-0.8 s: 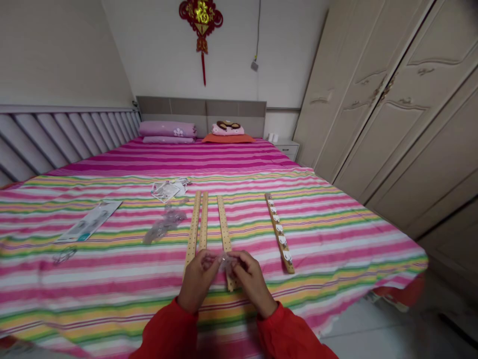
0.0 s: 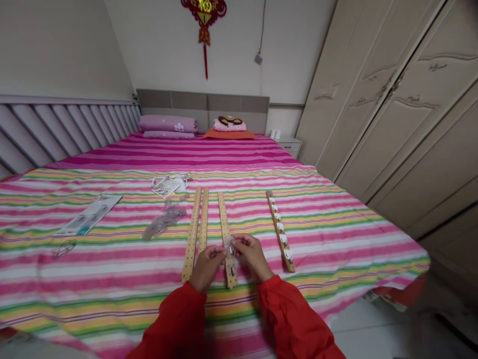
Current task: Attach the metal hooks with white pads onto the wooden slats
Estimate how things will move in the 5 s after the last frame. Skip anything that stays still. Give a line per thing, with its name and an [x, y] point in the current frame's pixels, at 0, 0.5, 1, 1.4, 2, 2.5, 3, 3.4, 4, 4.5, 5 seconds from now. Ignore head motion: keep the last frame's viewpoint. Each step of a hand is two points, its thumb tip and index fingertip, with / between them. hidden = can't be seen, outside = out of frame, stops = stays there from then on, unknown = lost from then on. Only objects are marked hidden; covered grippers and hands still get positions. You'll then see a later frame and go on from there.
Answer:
left hand: [229, 250]/[226, 253] [222, 252]/[225, 247] [222, 250]/[230, 244] [223, 251]/[231, 243] [222, 252]/[227, 243] stops
right hand: [232, 241]/[232, 237] [232, 240]/[232, 238] [231, 239]/[231, 236] [231, 239]/[231, 236] [230, 239]/[229, 237] [232, 240]/[230, 234] [231, 248]/[223, 238] [232, 250]/[224, 238] [233, 250]/[225, 244] [233, 248]/[229, 244] [229, 260]/[232, 240]

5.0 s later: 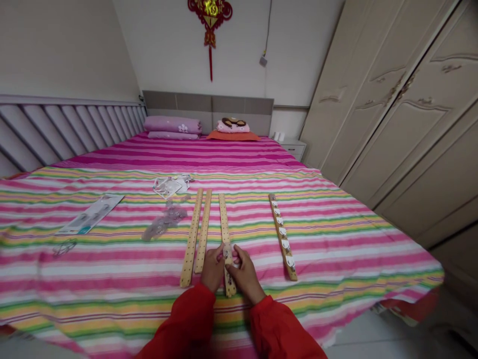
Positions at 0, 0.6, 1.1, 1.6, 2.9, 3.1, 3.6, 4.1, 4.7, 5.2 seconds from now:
metal hook with clear pad: hidden hidden hidden [179, 213] [221, 252] [228, 247] [232, 233] [228, 232] [227, 235] [228, 237]
left hand: [222, 256]/[226, 243] [223, 255]/[227, 245] [208, 240]/[210, 232] [176, 214]/[174, 215] [215, 250]/[224, 228] [224, 240]/[221, 224] [232, 231]/[231, 231] [227, 232]/[225, 231] stops
right hand: [229, 265]/[233, 244] [232, 256]/[228, 247] [234, 256]/[232, 251] [234, 255]/[233, 252] [227, 249]/[222, 247] [233, 247]/[229, 248] [236, 234]/[235, 235] [232, 235]/[232, 236] [232, 236]/[232, 237] [232, 236]/[228, 229]

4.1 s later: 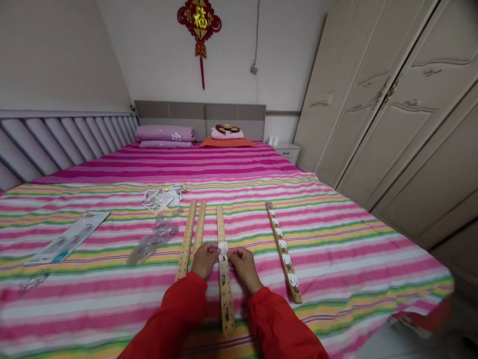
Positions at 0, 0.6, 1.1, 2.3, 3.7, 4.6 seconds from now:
metal hook with clear pad: [223, 250] [223, 253] [223, 255] [223, 257] [226, 263] [226, 263]
left hand: [222, 249]/[220, 248] [222, 250]/[220, 248] [221, 251]/[222, 248] [224, 258]/[227, 244] [171, 233]/[175, 226] [178, 232]/[177, 231]
right hand: [227, 253]/[228, 254] [228, 254]/[228, 254] [228, 254]/[224, 245] [225, 249]/[220, 247] [230, 251]/[227, 256] [232, 251]/[229, 254]

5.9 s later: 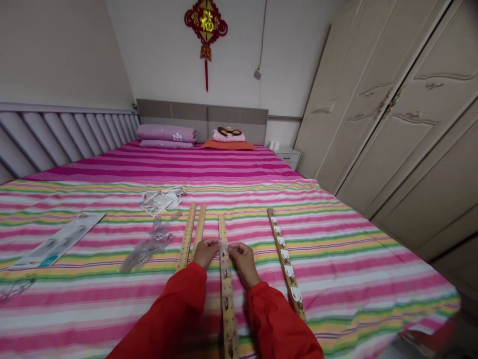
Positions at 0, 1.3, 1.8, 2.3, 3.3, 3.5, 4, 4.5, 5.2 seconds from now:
metal hook with clear pad: hidden hidden hidden hidden [191, 219] [203, 235] [227, 243] [224, 228] [223, 232]
right hand: [228, 248]/[229, 248] [227, 251]/[225, 242] [227, 253]/[225, 243] [232, 250]/[231, 244] [231, 249]/[231, 247] [233, 247]/[231, 246] [234, 242]/[232, 245] [227, 231]/[227, 232] [226, 234]/[227, 233]

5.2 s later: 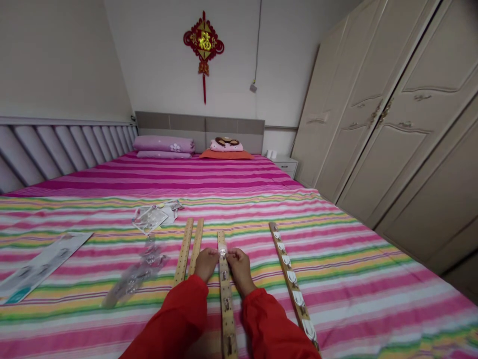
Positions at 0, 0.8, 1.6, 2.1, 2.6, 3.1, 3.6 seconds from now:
metal hook with clear pad: hidden hidden hidden hidden [170, 253] [200, 263] [213, 265]
left hand: [220, 254]/[219, 256] [222, 257]/[225, 250] [181, 254]/[180, 255] [166, 257]/[165, 264] [172, 251]/[170, 250] [197, 264]/[197, 260] [211, 266]/[210, 266]
right hand: [226, 255]/[227, 253] [226, 255]/[220, 247] [228, 254]/[228, 243] [229, 252]/[228, 245] [231, 254]/[229, 250] [210, 279]/[214, 258] [221, 264]/[219, 261]

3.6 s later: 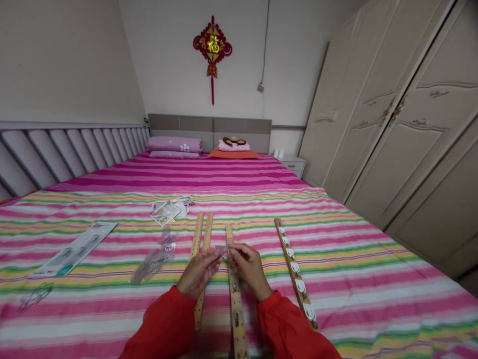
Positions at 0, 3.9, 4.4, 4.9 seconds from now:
metal hook with clear pad: [223, 250] [230, 234] hidden hidden
left hand: [222, 252]/[221, 251] [224, 280]/[224, 269] stops
right hand: [231, 249]/[229, 247] [268, 341]/[259, 343] unknown

